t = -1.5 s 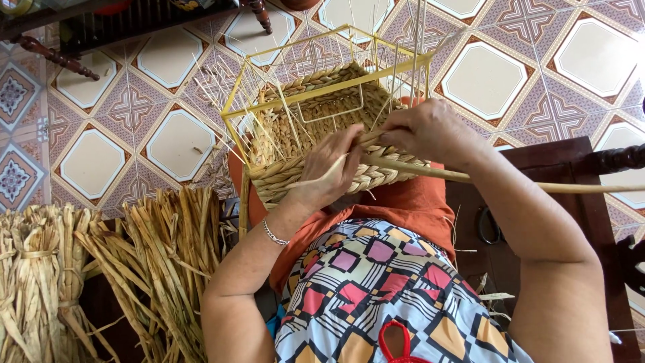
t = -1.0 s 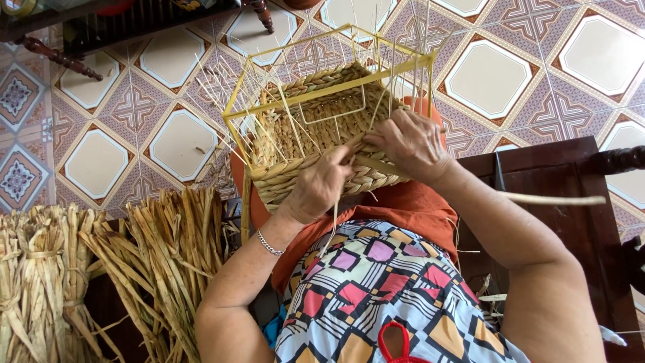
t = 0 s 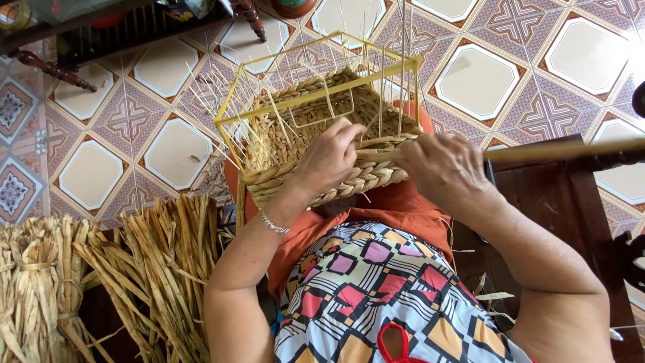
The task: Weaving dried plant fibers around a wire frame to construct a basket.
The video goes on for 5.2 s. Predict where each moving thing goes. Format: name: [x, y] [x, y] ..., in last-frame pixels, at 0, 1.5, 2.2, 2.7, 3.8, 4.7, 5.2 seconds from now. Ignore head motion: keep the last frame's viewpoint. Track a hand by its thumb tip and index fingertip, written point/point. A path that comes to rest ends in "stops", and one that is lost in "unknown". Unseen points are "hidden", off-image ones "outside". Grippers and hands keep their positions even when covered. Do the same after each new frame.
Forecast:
pale dried fiber strand: [504, 154] [485, 172] [494, 187] [433, 172] [398, 163] [408, 165] [408, 165]
long olive-tan dried fiber strand: [240, 207] [240, 207] [240, 207] [240, 207] [240, 207] [197, 175] [391, 155]
left hand: [351, 145]/[362, 133] [362, 136]/[362, 115] [376, 154]/[385, 140] [384, 155]/[381, 133] [376, 124]/[372, 116] [207, 192]/[203, 193] [369, 179]/[366, 170]
right hand: [396, 160]/[407, 156] [391, 170]/[399, 151] [391, 148]/[394, 138] [397, 143]/[398, 140] [408, 133]/[424, 134] [415, 128]/[433, 128] [415, 148]/[415, 143]

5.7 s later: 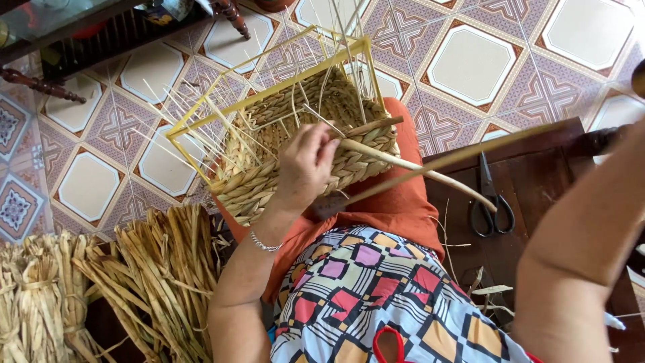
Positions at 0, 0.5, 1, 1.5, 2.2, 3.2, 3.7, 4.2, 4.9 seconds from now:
woven basket on yellow wire frame: [287, 133] [283, 135] [281, 136] [283, 136] [284, 138] [283, 136] [284, 138] [284, 142] [287, 146]
pale dried fiber strand: [418, 169] [334, 196] [335, 169] [492, 184] [513, 68] [491, 79] [492, 123] [399, 126] [472, 126]
long olive-tan dried fiber strand: [453, 158] [488, 124] [474, 105] [483, 112] [425, 139] [439, 160] [422, 153] [525, 65] [483, 29]
left hand: [338, 141]/[333, 130] [346, 154]/[339, 157] [340, 141]/[338, 146] [346, 124]/[338, 100] [371, 138]/[358, 136] [350, 136]/[348, 140] [361, 121]/[349, 97] [373, 133]/[371, 122] [384, 120]/[369, 125]
right hand: [501, 77]/[493, 69] [361, 142]/[373, 132] [350, 140]/[365, 134] [386, 163]/[391, 150] [389, 107]/[402, 108] [372, 117]/[396, 113] [401, 158]/[417, 136] [393, 107]/[408, 99] [376, 91]/[369, 79]

